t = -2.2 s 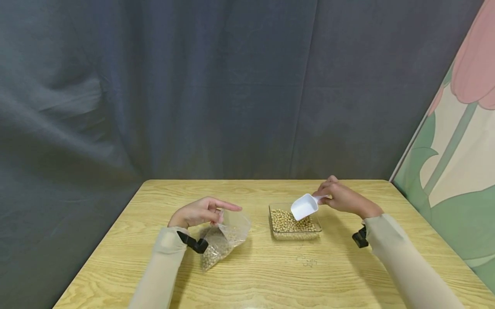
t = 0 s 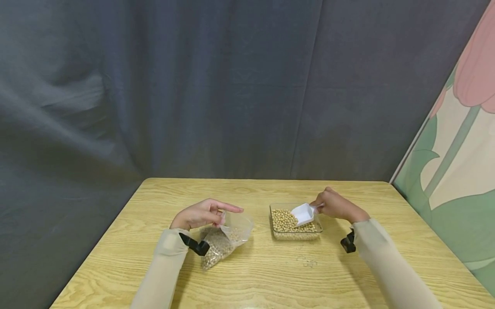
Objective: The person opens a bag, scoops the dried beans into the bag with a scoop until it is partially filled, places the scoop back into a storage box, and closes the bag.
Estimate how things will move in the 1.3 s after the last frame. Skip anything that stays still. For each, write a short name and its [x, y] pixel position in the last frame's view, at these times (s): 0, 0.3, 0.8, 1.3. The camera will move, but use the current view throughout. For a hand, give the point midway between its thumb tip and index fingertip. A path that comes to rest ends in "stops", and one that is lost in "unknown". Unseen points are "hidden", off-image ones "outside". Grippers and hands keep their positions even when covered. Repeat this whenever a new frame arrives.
white plastic scoop: [303, 215] [300, 214] [297, 214] [290, 217]
right hand: [318, 209] [315, 208] [311, 210] [304, 215]

